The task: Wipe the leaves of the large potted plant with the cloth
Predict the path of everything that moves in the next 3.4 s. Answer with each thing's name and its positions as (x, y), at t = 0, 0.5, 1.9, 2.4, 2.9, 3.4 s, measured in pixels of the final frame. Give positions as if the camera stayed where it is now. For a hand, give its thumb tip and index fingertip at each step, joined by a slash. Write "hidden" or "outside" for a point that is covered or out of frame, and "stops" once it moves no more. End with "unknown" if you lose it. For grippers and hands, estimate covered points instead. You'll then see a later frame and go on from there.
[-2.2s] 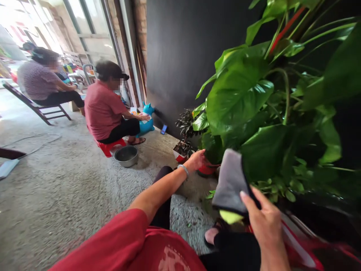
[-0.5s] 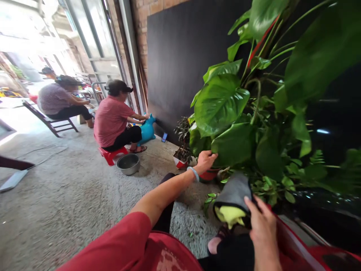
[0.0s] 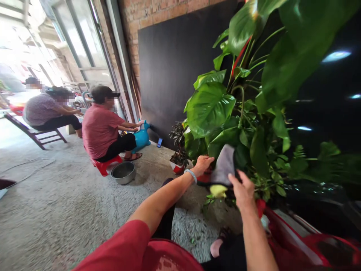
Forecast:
gray and yellow cloth: (223, 172) hidden (253, 171) (252, 193) (239, 181) (232, 153)
left hand: (215, 159)/(212, 163) (216, 159)/(213, 163) (243, 153)/(245, 154) (247, 143)/(247, 140) (238, 154)/(242, 155) (194, 149)/(193, 149)

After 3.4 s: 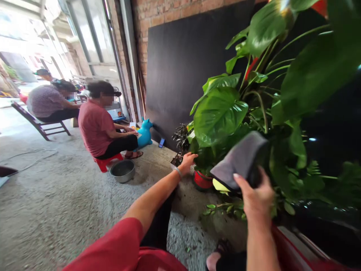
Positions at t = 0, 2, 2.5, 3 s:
gray and yellow cloth: (241, 164) (249, 168) (242, 178) (235, 188)
left hand: (198, 155)/(197, 154) (204, 167)/(204, 168) (207, 167)/(206, 170) unknown
right hand: (228, 177)/(235, 170) (245, 178)/(259, 171) unknown

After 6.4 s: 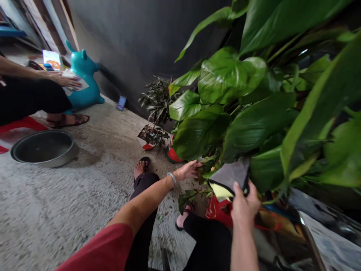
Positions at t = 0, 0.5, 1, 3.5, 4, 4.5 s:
gray and yellow cloth: (231, 179) (198, 216) (186, 180) (179, 201) (250, 209) (244, 196)
left hand: (196, 160)/(203, 166) (168, 149)/(170, 148) (183, 141)/(191, 144) (185, 153)/(187, 159) (198, 201)/(196, 200) unknown
right hand: (231, 185)/(236, 180) (210, 219)/(211, 205) (192, 175)/(194, 169) (183, 201)/(184, 191) (253, 207)/(258, 201) (245, 196)/(249, 188)

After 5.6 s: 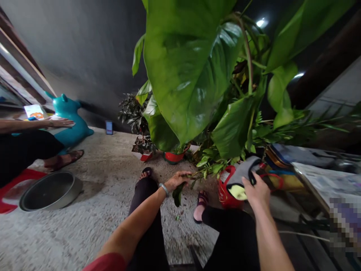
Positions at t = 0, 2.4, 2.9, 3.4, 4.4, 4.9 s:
gray and yellow cloth: (244, 178) (190, 198) (198, 187) (205, 184) (209, 201) (201, 195)
left hand: (194, 179)/(193, 175) (185, 179)/(188, 176) (157, 149)/(159, 145) (168, 150)/(171, 152) unknown
right hand: (242, 178)/(246, 173) (194, 190)/(194, 185) (202, 186)/(204, 172) (211, 182)/(210, 166) (218, 199)/(208, 188) (206, 183)/(200, 178)

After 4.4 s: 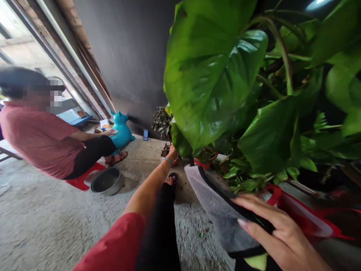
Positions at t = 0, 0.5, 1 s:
gray and yellow cloth: (231, 218) (225, 211) (210, 226)
right hand: (242, 219)/(231, 203) (232, 199)/(226, 192) (218, 215)/(213, 208)

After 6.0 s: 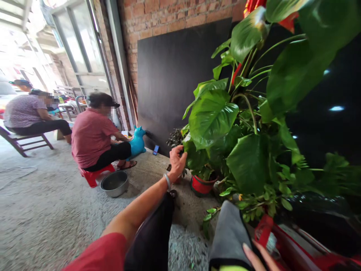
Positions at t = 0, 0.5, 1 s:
gray and yellow cloth: hidden (211, 216) (201, 223)
left hand: (188, 155)/(186, 150) (193, 159)/(192, 161) unknown

